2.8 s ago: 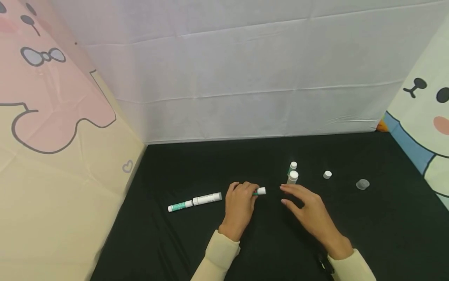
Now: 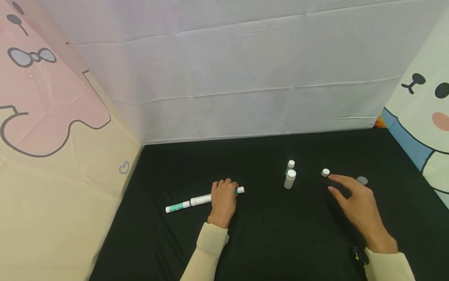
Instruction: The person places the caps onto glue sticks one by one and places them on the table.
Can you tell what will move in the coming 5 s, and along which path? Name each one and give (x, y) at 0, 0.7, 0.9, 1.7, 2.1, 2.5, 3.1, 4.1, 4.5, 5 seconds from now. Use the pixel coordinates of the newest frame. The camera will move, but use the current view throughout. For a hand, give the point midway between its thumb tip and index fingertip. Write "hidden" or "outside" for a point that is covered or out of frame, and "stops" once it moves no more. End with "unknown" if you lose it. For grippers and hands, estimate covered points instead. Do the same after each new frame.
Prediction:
left hand: (237, 191) (239, 187) (244, 184) (266, 178) (272, 177) (280, 177) (288, 177) (292, 181) (291, 183) (288, 182)
right hand: (329, 183) (341, 181) (345, 181) (357, 180) (360, 179) (361, 179) (360, 179) (360, 183) (360, 184) (354, 182)

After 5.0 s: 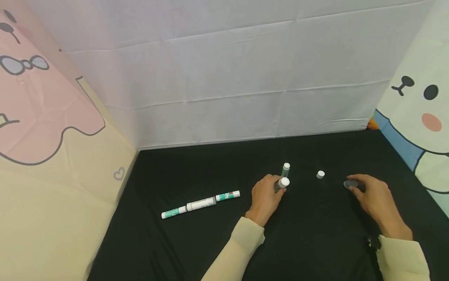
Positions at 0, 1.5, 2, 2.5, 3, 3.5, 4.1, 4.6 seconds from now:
large white glue stick: (281, 184) (275, 187) (273, 188) (273, 189) (273, 190) (272, 190) (270, 194) (270, 195)
clear plastic cap: (351, 184) (318, 179) (305, 181) (295, 185) (288, 187) (284, 189) (281, 193) (279, 194)
left hand: (284, 185) (276, 187) (275, 187) (274, 188) (274, 188) (274, 189) (274, 192) (274, 194)
right hand: (349, 183) (316, 180) (304, 182) (294, 185) (286, 188) (283, 190) (279, 194) (278, 195)

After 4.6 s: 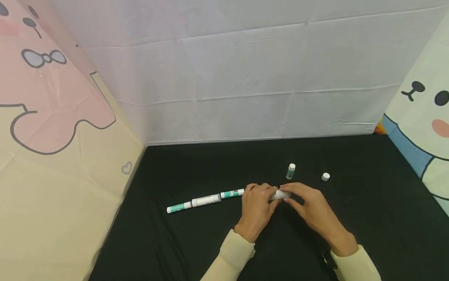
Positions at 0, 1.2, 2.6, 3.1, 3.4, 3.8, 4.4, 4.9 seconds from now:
clear plastic cap: (284, 194) (277, 194) (275, 196) (282, 192) (282, 191) (281, 191) (280, 193) (278, 192)
left hand: (278, 194) (272, 192) (270, 191) (274, 190) (272, 190) (273, 190) (271, 193) (267, 195)
right hand: (283, 195) (278, 196) (277, 198) (281, 194) (287, 192) (293, 190) (303, 189) (310, 186)

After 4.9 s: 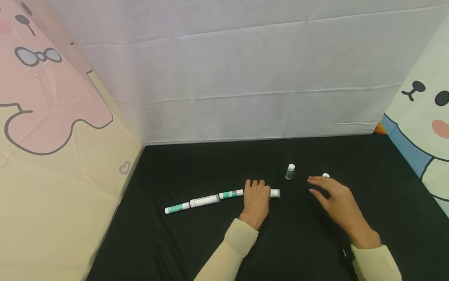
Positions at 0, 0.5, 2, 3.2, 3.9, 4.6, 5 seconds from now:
large white glue stick: (272, 193) (272, 191) (263, 190) stops
green glue stick: (290, 172) (290, 172) (290, 172) (291, 168) (291, 174) (281, 181) (274, 185)
small white cap: (326, 176) (326, 176) (326, 176) (325, 177) (321, 179) (304, 181) (295, 184)
left hand: (266, 195) (266, 195) (285, 171) (291, 171) (289, 172) (278, 179) (272, 182)
right hand: (309, 187) (314, 185) (327, 177) (321, 178) (318, 179) (302, 181) (293, 187)

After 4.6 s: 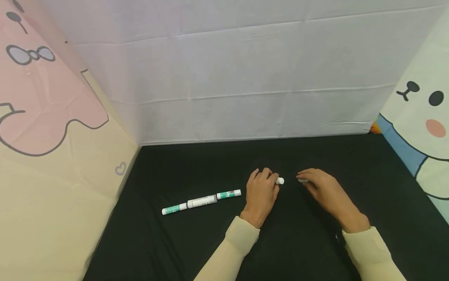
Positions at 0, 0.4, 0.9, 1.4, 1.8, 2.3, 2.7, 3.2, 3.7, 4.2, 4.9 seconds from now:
green glue stick: (279, 181) (272, 185) (267, 189) (263, 193) (262, 193) (263, 199) (264, 199) (267, 200) (269, 201) (267, 202) (253, 206)
small white cap: (302, 180) (292, 184) (278, 189) (270, 193) (268, 193) (267, 199) (268, 199) (271, 200) (274, 201) (273, 202) (259, 205)
left hand: (276, 179) (269, 182) (264, 186) (261, 191) (261, 193) (264, 197) (268, 197) (270, 197) (269, 197) (267, 200) (253, 206)
right hand: (300, 180) (290, 187) (281, 193) (273, 200) stops

